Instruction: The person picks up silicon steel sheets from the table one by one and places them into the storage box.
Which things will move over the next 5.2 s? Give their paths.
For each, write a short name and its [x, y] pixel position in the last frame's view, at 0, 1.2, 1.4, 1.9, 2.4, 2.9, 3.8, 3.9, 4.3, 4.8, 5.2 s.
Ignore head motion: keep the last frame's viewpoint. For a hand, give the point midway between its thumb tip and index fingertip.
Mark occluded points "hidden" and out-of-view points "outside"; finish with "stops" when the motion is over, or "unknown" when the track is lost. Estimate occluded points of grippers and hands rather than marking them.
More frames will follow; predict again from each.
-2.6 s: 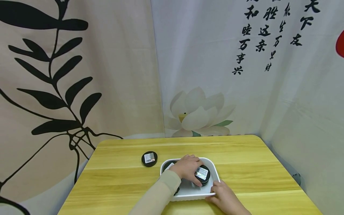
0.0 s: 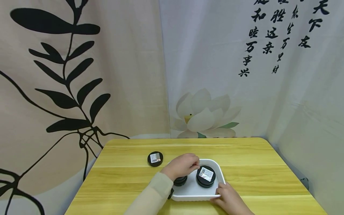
left hand: [195, 167] [179, 165] [176, 164] [172, 165] [168, 165] [167, 165] [162, 163] [162, 163] [159, 162] [158, 160] [157, 159]

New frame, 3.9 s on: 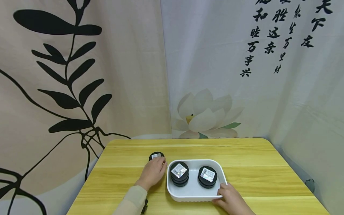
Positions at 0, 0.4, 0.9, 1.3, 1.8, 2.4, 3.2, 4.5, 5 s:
left hand: [163, 163] [161, 162] [159, 161] stops

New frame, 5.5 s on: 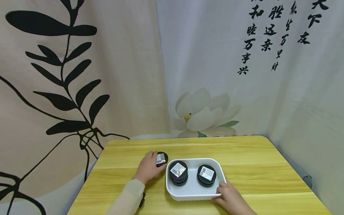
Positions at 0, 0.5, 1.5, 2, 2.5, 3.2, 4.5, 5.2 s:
black round steel sheet with white label: [161, 159] [161, 158] [168, 155] [174, 154] [178, 154] [183, 154] [191, 157] [196, 160]
left hand: [158, 158] [159, 157] [166, 153] [172, 153] [176, 153] [181, 153] [190, 156] [195, 160]

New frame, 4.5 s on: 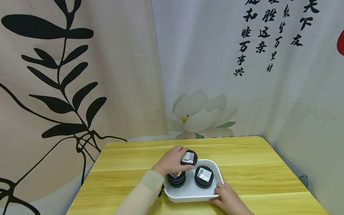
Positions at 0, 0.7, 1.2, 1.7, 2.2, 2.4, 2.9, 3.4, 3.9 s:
black round steel sheet with white label: [189, 158] [193, 161] [196, 163] [200, 166] [203, 168] [205, 169] [204, 172] stops
left hand: [188, 158] [192, 161] [196, 163] [200, 167] [203, 169] [204, 169] [204, 172] stops

